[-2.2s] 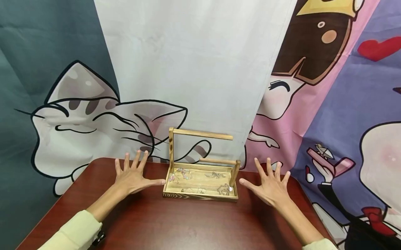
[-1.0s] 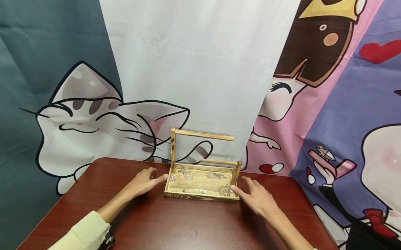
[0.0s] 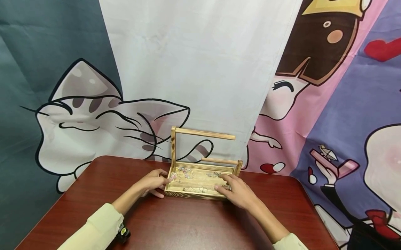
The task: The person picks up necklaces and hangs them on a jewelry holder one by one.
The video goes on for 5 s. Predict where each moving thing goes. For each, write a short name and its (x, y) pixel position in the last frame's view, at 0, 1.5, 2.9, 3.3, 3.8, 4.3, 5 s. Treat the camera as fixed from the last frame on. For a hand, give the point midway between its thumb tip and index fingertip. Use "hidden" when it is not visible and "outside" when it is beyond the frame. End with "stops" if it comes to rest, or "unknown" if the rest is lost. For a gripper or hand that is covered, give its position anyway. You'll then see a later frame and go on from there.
thin silver chain necklace: (202, 190) hidden (203, 181) (203, 180) (201, 182) (206, 181) (207, 182)
right hand: (216, 182) (197, 187) (208, 181) (206, 180) (203, 182) (205, 176) (207, 180)

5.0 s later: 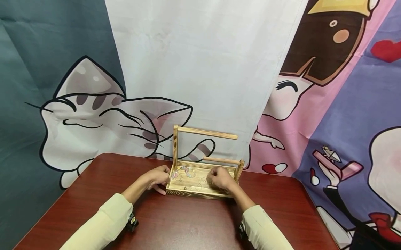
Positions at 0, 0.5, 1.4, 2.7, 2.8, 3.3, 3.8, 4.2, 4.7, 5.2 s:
thin silver chain necklace: (209, 181) (209, 181) (211, 176) (231, 150) (232, 148) (239, 137) (242, 128) (239, 136) (235, 141) (228, 144)
right hand: (209, 179) (209, 178) (214, 166) (235, 133) (237, 131) (246, 118) (249, 107) (244, 115) (240, 122) (231, 126)

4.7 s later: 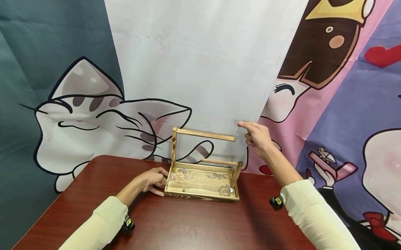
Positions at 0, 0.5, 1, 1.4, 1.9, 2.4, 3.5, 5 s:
thin silver chain necklace: (234, 142) (227, 146) (218, 147) (211, 147) (200, 148) (190, 148) (181, 148) (181, 148)
right hand: (239, 123) (230, 128) (219, 129) (213, 130) (200, 132) (189, 131) (181, 139) (179, 168)

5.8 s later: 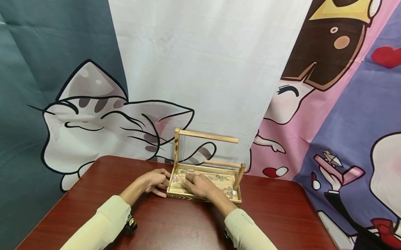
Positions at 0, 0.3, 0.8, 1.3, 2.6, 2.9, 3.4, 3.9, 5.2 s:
necklace with pastel beads: (183, 176) (184, 177) (189, 179) (193, 181) (197, 182) (198, 180) (201, 176) (205, 170) (219, 150)
right hand: (183, 178) (184, 180) (193, 185) (197, 189) (200, 182) (200, 177) (202, 169) (205, 158) (223, 131)

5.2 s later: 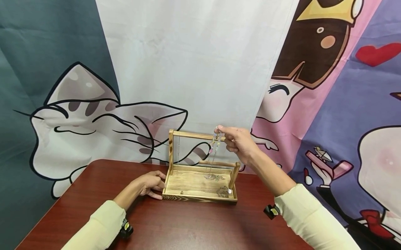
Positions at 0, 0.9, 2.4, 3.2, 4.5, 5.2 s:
necklace with pastel beads: (213, 150) (226, 137) (241, 125) (231, 135) (210, 137) (197, 143)
right hand: (217, 130) (232, 113) (248, 102) (235, 113) (212, 115) (196, 120)

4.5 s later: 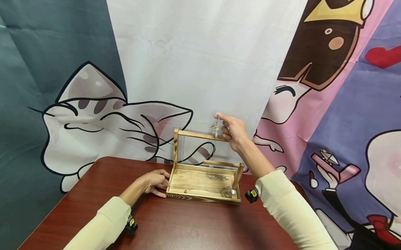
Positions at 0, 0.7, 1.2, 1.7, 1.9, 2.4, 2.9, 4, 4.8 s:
necklace with pastel beads: (215, 137) (201, 143) (194, 148) (190, 152) stops
right hand: (217, 115) (201, 120) (194, 127) (188, 134) (187, 137) (189, 142) (191, 158) (186, 192) (186, 191)

